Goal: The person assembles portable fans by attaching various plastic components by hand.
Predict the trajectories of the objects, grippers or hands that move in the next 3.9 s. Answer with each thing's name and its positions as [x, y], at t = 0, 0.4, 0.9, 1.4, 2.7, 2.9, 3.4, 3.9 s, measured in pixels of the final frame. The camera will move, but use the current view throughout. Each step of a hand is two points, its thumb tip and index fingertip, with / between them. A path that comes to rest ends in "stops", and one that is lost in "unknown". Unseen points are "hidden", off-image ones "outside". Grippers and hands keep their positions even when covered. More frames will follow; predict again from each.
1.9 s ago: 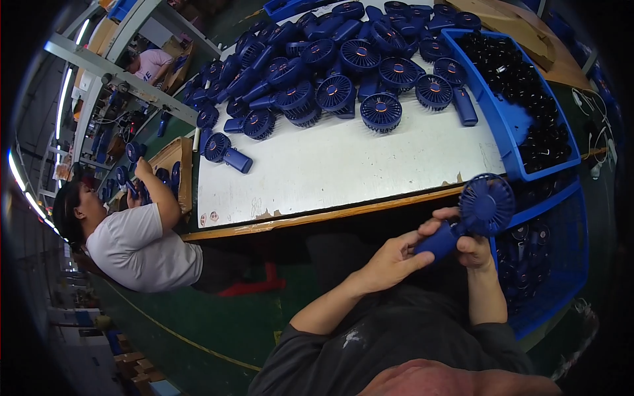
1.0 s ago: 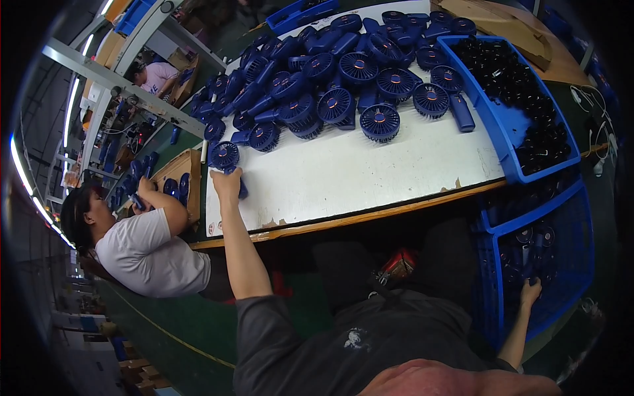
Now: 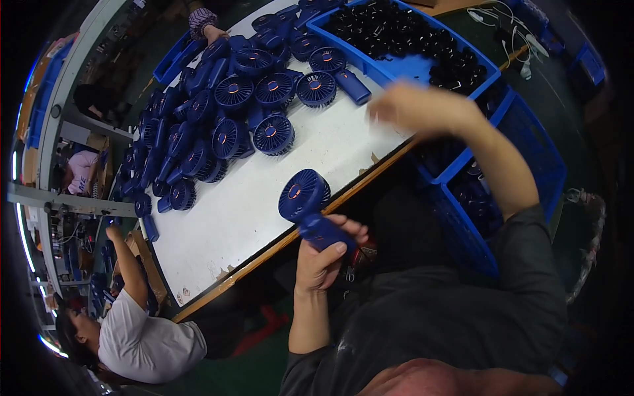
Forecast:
navy handheld fan: [311, 208] [273, 229] [256, 231] [268, 256] [271, 231] [275, 231] [355, 183] [499, 165]
small black plastic clip: hidden [401, 58] [328, 215] [332, 213] [310, 230] hidden hidden hidden
left hand: [344, 249]/[343, 220] [335, 247]/[328, 234] [330, 220]/[320, 205] [337, 232]/[327, 222] [294, 231]/[328, 209] [313, 233]/[330, 210] [353, 237]/[360, 222] [346, 244]/[341, 224]
right hand: [376, 122]/[376, 123] [408, 57]/[403, 56] [341, 219]/[326, 211] [339, 218]/[342, 218] [327, 245]/[304, 222] [332, 254]/[311, 217] [372, 208]/[333, 197] [493, 170]/[488, 167]

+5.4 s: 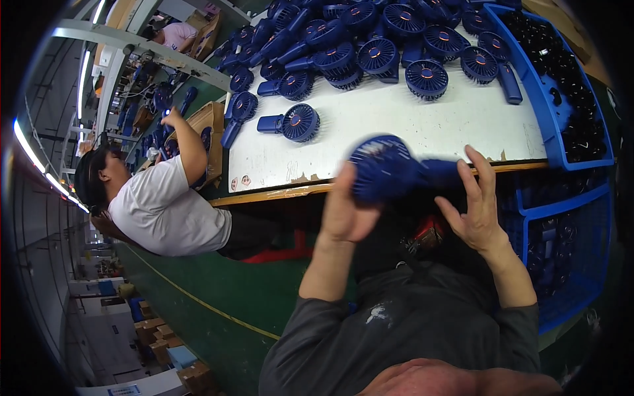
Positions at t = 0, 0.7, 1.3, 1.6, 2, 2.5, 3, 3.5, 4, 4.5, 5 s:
navy handheld fan: [394, 171] [436, 176] [404, 159] [399, 165] [434, 189] [463, 201] [548, 246] hidden hidden hidden hidden
navy handheld fan: [292, 123] [292, 123] [292, 123] [292, 123] [292, 123] [292, 123] [288, 122] [360, 161] [442, 168] [426, 166] [420, 158]
small black plastic clip: hidden hidden [486, 143] [445, 185] [433, 185] hidden hidden hidden hidden hidden hidden
left hand: [334, 161]/[373, 145] [443, 218]/[456, 183] [447, 193]/[443, 164] [430, 196]/[427, 174] [402, 195]/[446, 199] [468, 231]/[457, 155] [275, 135]/[283, 105] [368, 180]/[361, 149] [440, 188]/[472, 175] [448, 216]/[450, 199] [451, 199]/[451, 183]
right hand: [446, 198]/[460, 161] [464, 213]/[463, 202] [498, 149]/[489, 143] [445, 213]/[450, 195] [443, 200]/[440, 180] [457, 238]/[466, 207] [543, 259]/[554, 253] [437, 242]/[444, 209] [441, 218]/[458, 205] [556, 94]/[555, 85] [564, 83]/[562, 85]

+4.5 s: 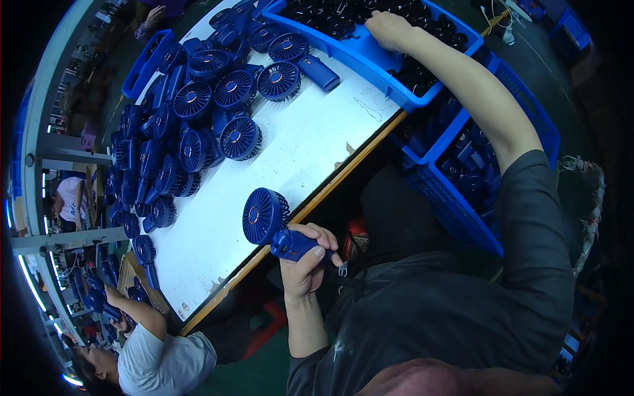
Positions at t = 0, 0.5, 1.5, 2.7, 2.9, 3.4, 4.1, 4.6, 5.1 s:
navy handheld fan: [274, 225] [269, 218] [297, 221] [466, 154] hidden hidden hidden hidden hidden
navy handheld fan: hidden hidden [181, 217] [163, 236] [249, 237] [314, 244] [273, 233] [270, 230] [280, 232]
small black plastic clip: hidden [374, 22] [299, 232] hidden hidden hidden hidden hidden hidden
small black plastic clip: hidden hidden hidden hidden hidden hidden [372, 27] [318, 225] [285, 238]
left hand: [323, 251]/[315, 235] [320, 230]/[313, 215] [283, 243]/[332, 214] [173, 237]/[157, 217] [215, 259]/[240, 210] [268, 230]/[324, 201] [335, 257]/[323, 240] [318, 231]/[301, 216] [263, 245]/[313, 210]
right hand: [379, 32]/[374, 25] [373, 19]/[373, 22] [318, 236]/[293, 224] [470, 165]/[473, 152] [381, 227]/[379, 173] [345, 276]/[342, 253] [382, 32]/[376, 28] [328, 230]/[322, 220] [305, 241]/[278, 226]

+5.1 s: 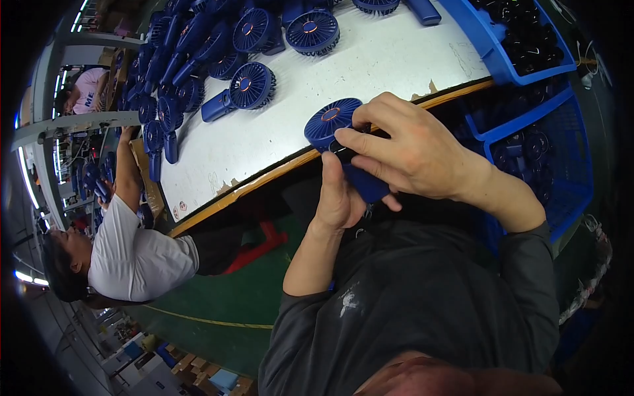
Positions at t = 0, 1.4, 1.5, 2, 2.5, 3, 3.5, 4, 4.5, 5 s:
navy handheld fan: [343, 142] [549, 145] [549, 148] hidden hidden hidden hidden hidden hidden hidden
navy handheld fan: [245, 91] [245, 91] [245, 91] [240, 96] [348, 149] [307, 135] [302, 130] [306, 136] [349, 133] [369, 125]
small black plastic clip: hidden hidden hidden hidden hidden hidden outside [379, 130] [349, 134] hidden
left hand: [313, 151]/[381, 132] [237, 127]/[225, 101] [229, 126]/[217, 99] [234, 122]/[220, 112] [324, 135]/[357, 127] [357, 186]/[358, 147] [361, 155]/[355, 137] [380, 148]/[369, 129] [352, 150]/[393, 139] [402, 162]/[379, 107]
right hand: [364, 162]/[342, 133] [537, 152]/[529, 142] [537, 155]/[533, 149] [511, 149]/[511, 143] [368, 206]/[376, 180] [488, 15]/[485, 12] outside [385, 142]/[385, 121] [368, 144]/[350, 118] [375, 176]/[371, 129]

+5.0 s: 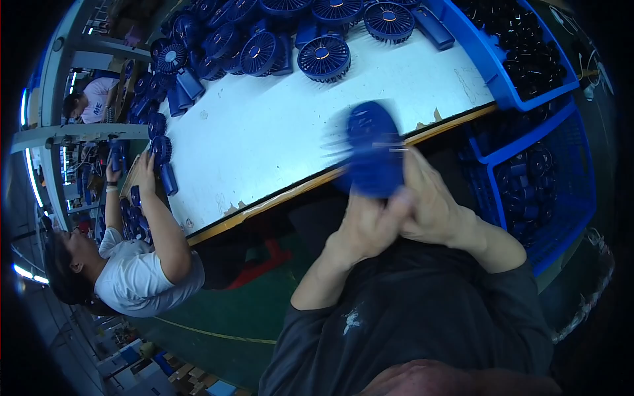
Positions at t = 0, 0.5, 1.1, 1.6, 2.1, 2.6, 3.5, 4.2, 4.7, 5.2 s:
navy handheld fan: [373, 153] [466, 151] [542, 185] hidden hidden hidden hidden hidden hidden hidden
navy handheld fan: [163, 160] [163, 160] [181, 145] [302, 186] [391, 204] [423, 181] [316, 169] [336, 186] [412, 142] [459, 153]
small black plastic clip: hidden hidden hidden hidden hidden hidden [381, 169] [357, 184] [411, 168] hidden
left hand: [405, 191]/[384, 137] [422, 205]/[419, 167] [204, 135]/[171, 136] [241, 169]/[287, 139] [318, 167]/[373, 153] [332, 240]/[391, 164] [369, 181]/[354, 160] [322, 173]/[379, 155] [394, 202]/[340, 131] [416, 214]/[419, 196]
right hand: [379, 204]/[375, 159] [464, 182]/[424, 152] [538, 195]/[547, 193] [433, 196]/[451, 148] [383, 241]/[393, 215] [498, 29]/[490, 20] [389, 176]/[382, 155] [367, 202]/[352, 170] [398, 199]/[377, 168] [455, 190]/[411, 157]

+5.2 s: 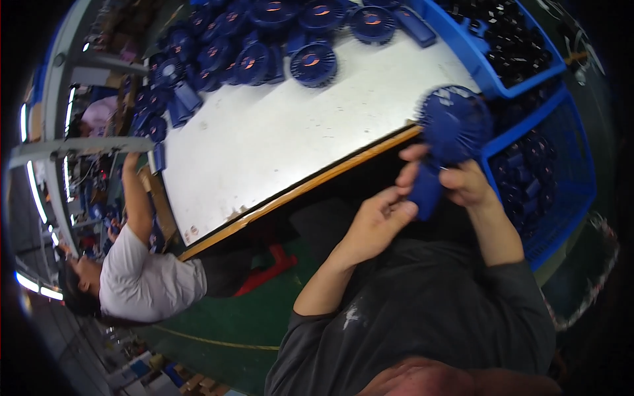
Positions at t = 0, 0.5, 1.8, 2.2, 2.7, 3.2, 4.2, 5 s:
navy handheld fan: [446, 142] [538, 164] hidden hidden hidden hidden hidden hidden
navy handheld fan: [175, 81] [174, 83] [318, 172] [335, 167] [304, 169] [309, 170] [310, 219] [327, 209]
small black plastic clip: hidden hidden hidden hidden hidden [376, 161] [335, 193] hidden
left hand: [413, 207]/[415, 190] [198, 107]/[181, 110] [291, 186]/[293, 151] [285, 183]/[370, 142] [370, 209]/[367, 161] [368, 174]/[358, 156] [349, 215]/[382, 202] [328, 187]/[357, 166]
right hand: [447, 179]/[405, 151] [532, 173]/[530, 177] [348, 213]/[341, 189] [352, 216]/[362, 189] [484, 21]/[477, 19] [383, 169]/[372, 153] [356, 186]/[324, 182] [363, 213]/[334, 183]

